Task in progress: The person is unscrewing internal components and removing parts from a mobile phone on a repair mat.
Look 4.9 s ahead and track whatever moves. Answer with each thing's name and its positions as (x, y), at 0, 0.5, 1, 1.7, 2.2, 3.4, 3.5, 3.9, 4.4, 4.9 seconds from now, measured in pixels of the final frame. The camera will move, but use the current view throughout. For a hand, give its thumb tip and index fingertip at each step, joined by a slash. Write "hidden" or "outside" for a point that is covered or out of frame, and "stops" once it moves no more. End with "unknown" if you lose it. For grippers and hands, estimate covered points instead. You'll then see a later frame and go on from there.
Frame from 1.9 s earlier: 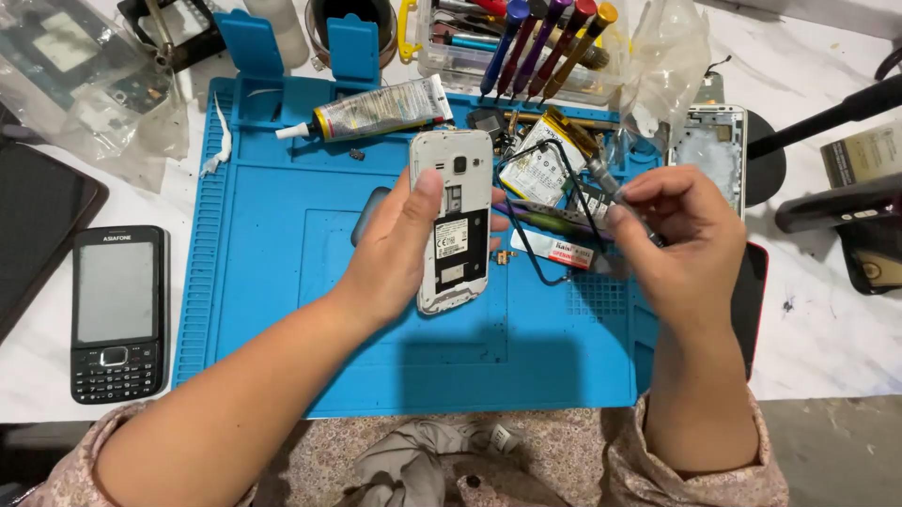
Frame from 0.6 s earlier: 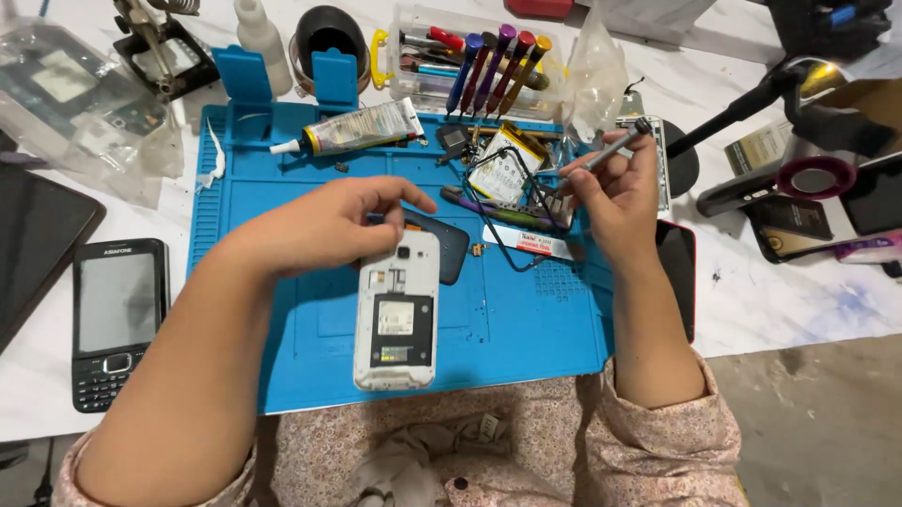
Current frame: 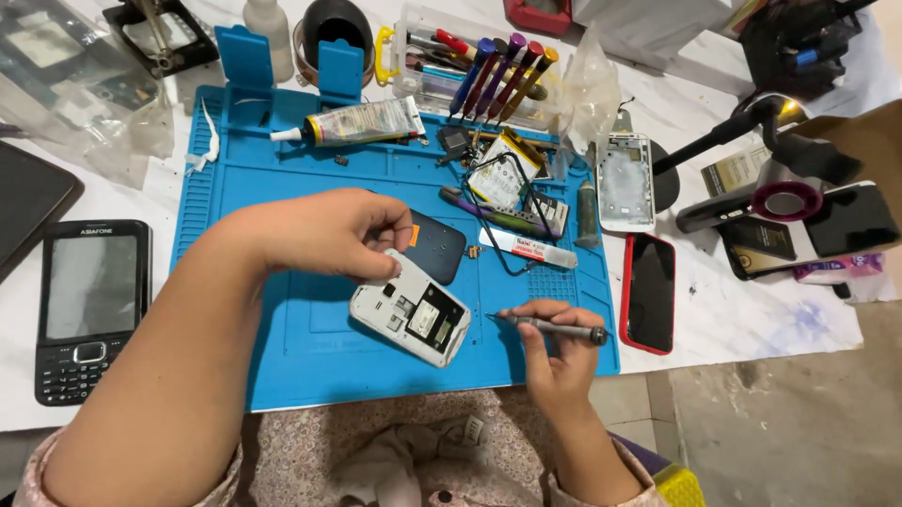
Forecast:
silver precision screwdriver: (552, 327) (559, 317) (550, 320) (556, 316) (558, 316) (559, 316) (561, 316) (569, 322) (563, 279) (569, 286)
left hand: (389, 261)/(397, 260) (385, 269)/(373, 269) (389, 261)/(369, 253) (384, 273)/(373, 257) (383, 272)/(375, 255) (385, 283)/(379, 260) (385, 281)/(381, 259) (386, 284)/(372, 261) (461, 286)/(470, 275) (476, 294)/(468, 286)
right hand: (523, 323)/(555, 326) (530, 312)/(554, 314) (522, 318)/(550, 316) (526, 313)/(552, 311) (528, 313)/(557, 311) (533, 311)/(559, 309) (536, 309)/(562, 311) (544, 320)/(576, 316) (548, 279)/(570, 275) (554, 285)/(579, 280)

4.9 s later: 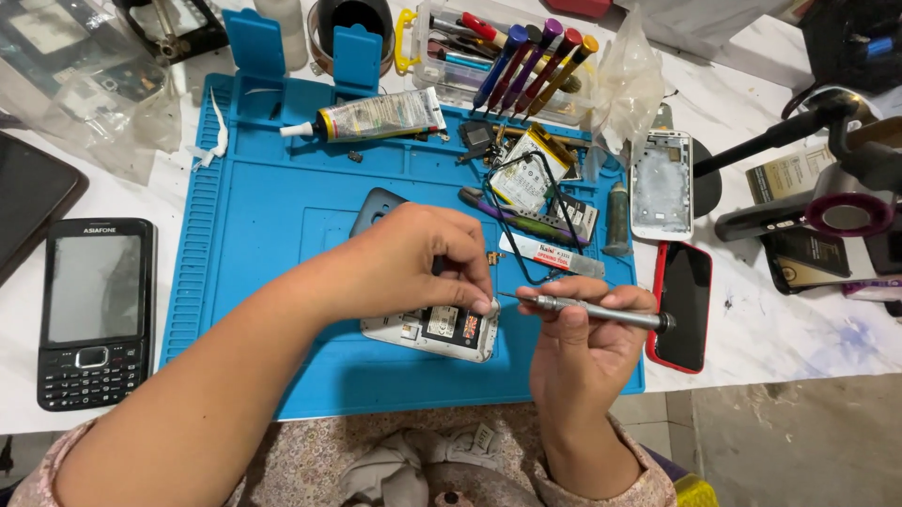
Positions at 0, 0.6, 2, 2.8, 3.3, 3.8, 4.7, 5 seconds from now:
silver precision screwdriver: (595, 311) (612, 364) (469, 347) (492, 355) (469, 359) (469, 356) (466, 362) (480, 351)
left hand: (491, 315)/(483, 305) (502, 335)/(502, 323) (387, 288)/(371, 273) stops
right hand: (578, 310)/(605, 303) (578, 355)/(621, 353) (446, 353)/(505, 340) (469, 369)/(524, 349) (478, 368)/(490, 349) (450, 365)/(498, 348) (482, 368)/(490, 359) (490, 362)/(521, 344)

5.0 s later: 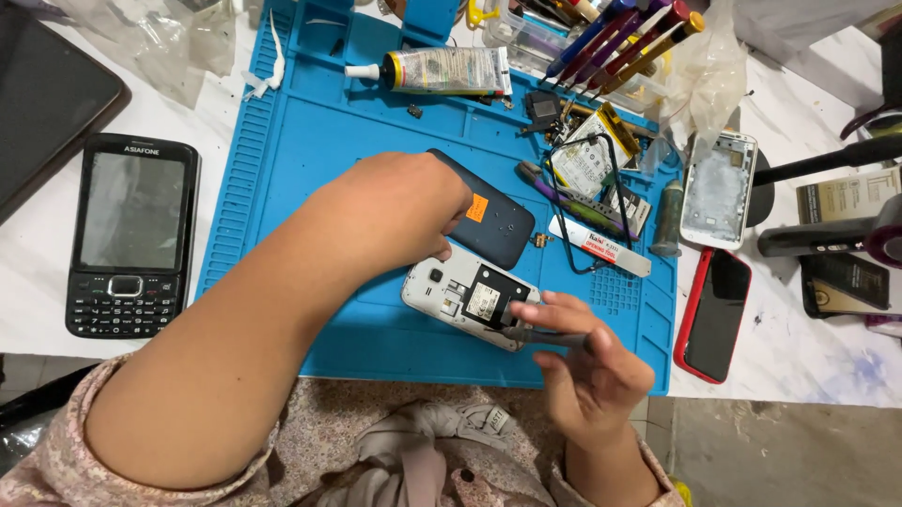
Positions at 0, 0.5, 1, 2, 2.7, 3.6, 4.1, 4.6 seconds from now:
silver precision screwdriver: (544, 337) (543, 354) (548, 354) (642, 332) (693, 388) (690, 402) (691, 392) (610, 337)
left hand: (436, 256)/(426, 241) (482, 216)/(493, 204) (453, 217)/(482, 220) (523, 246)/(522, 246) (586, 292)/(578, 299) (591, 283)/(579, 295) (595, 281)/(585, 290) (566, 155)/(572, 173)
right hand: (546, 348)/(602, 336) (548, 359)/(591, 358) (524, 356)/(607, 376) (614, 323)/(730, 352) (648, 368)/(803, 466) (651, 370)/(789, 490) (650, 366)/(788, 476) (578, 346)/(673, 347)

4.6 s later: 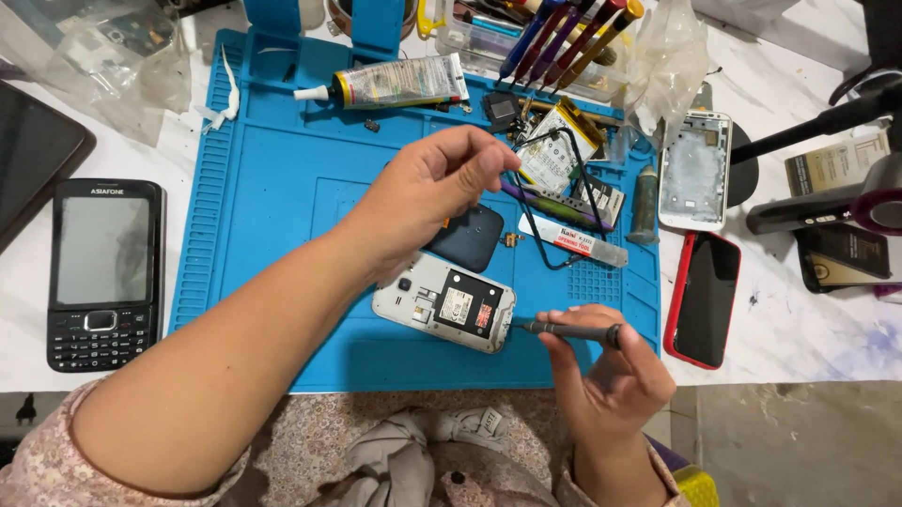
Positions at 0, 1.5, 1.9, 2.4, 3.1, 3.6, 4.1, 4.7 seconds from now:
silver precision screwdriver: (569, 331) (540, 346) (539, 362) (557, 346) (548, 356) (548, 364) (545, 349) (545, 352)
left hand: (499, 154)/(516, 170) (462, 116)/(489, 148) (461, 121)/(489, 149) (460, 120)/(490, 152) (470, 188)/(480, 180) (464, 222)/(462, 232) (459, 228)/(459, 241) (483, 219)/(472, 217)
right hand: (544, 342)/(624, 337) (545, 352)/(580, 352) (546, 362)/(569, 370) (531, 355)/(602, 355) (525, 358)/(586, 370) (516, 372)/(586, 379) (544, 361)/(579, 357) (545, 356)/(581, 360)

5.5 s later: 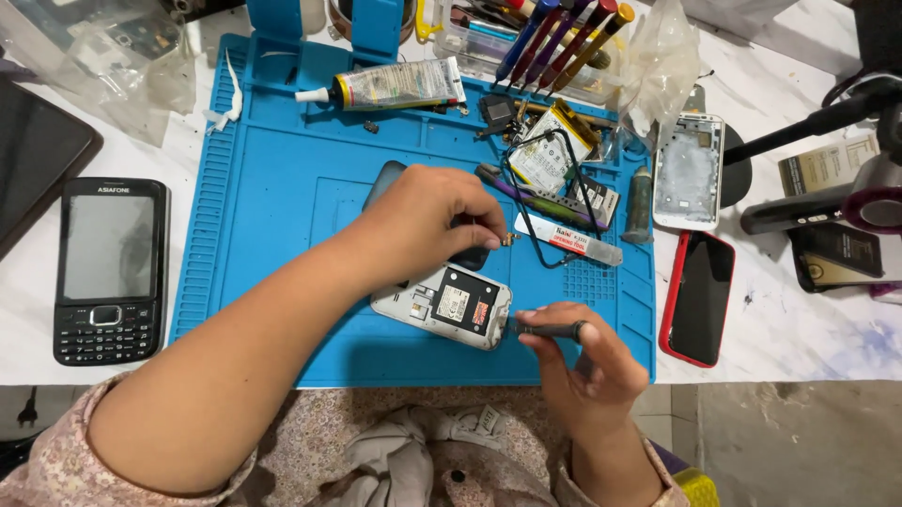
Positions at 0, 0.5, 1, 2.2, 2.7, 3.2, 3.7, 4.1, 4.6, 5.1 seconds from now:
silver precision screwdriver: (550, 330) (665, 346) (654, 346) (571, 314) (630, 373) (635, 383) (637, 369) (507, 344) (470, 338) (457, 337)
left hand: (499, 241)/(500, 240) (524, 262)/(539, 245) (525, 252)/(532, 242) (462, 309)/(455, 314) (516, 311)/(517, 321) (525, 315)/(528, 319) (524, 313)/(542, 300) (431, 96)/(439, 102) (414, 85)/(421, 95) (414, 85)/(419, 98)
right hand: (533, 337)/(591, 328) (607, 327)/(761, 399) (607, 324)/(746, 401) (545, 327)/(631, 316) (588, 361)/(711, 421) (602, 369)/(712, 436) (599, 354)/(720, 416) (480, 349)/(556, 360) (453, 344)/(507, 350) (446, 343)/(496, 347)

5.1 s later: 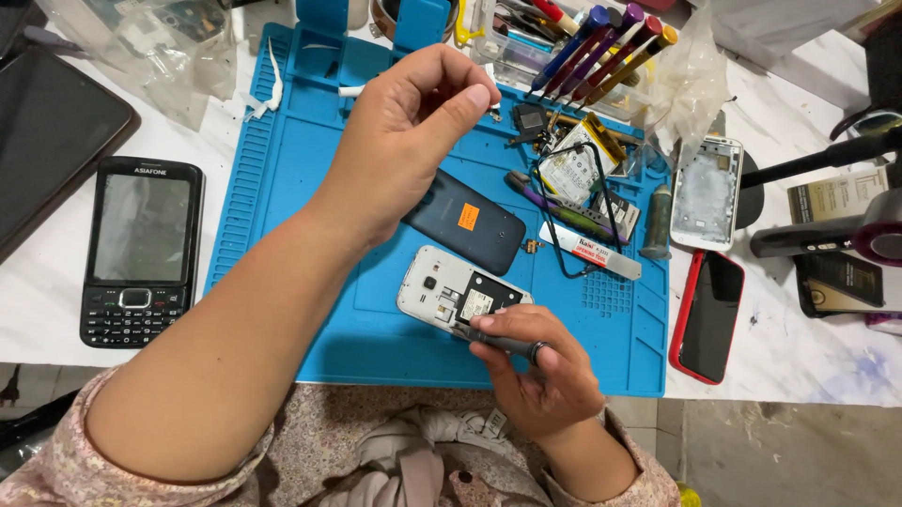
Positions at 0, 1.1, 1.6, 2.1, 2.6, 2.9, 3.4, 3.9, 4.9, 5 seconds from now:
silver precision screwdriver: (502, 342) (476, 337) (480, 353) (491, 370) (498, 346) (490, 356) (470, 343) (491, 355) (492, 351) (496, 346)
left hand: (483, 91)/(485, 105) (486, 95)/(488, 108) (492, 108)/(495, 117) (481, 206)/(485, 219) (484, 228)/(491, 240) (480, 224)/(491, 240) (475, 220)/(492, 227) (468, 226)/(479, 237) (506, 212)/(519, 212) (512, 211)/(523, 209)
right hand: (482, 347)/(552, 356) (470, 351)/(508, 340) (492, 357)/(452, 345) (449, 367)/(517, 388) (488, 359)/(536, 351) (486, 365)/(488, 348) (484, 349)/(511, 358) (480, 353)/(525, 364) (463, 351)/(531, 370) (468, 351)/(546, 356)

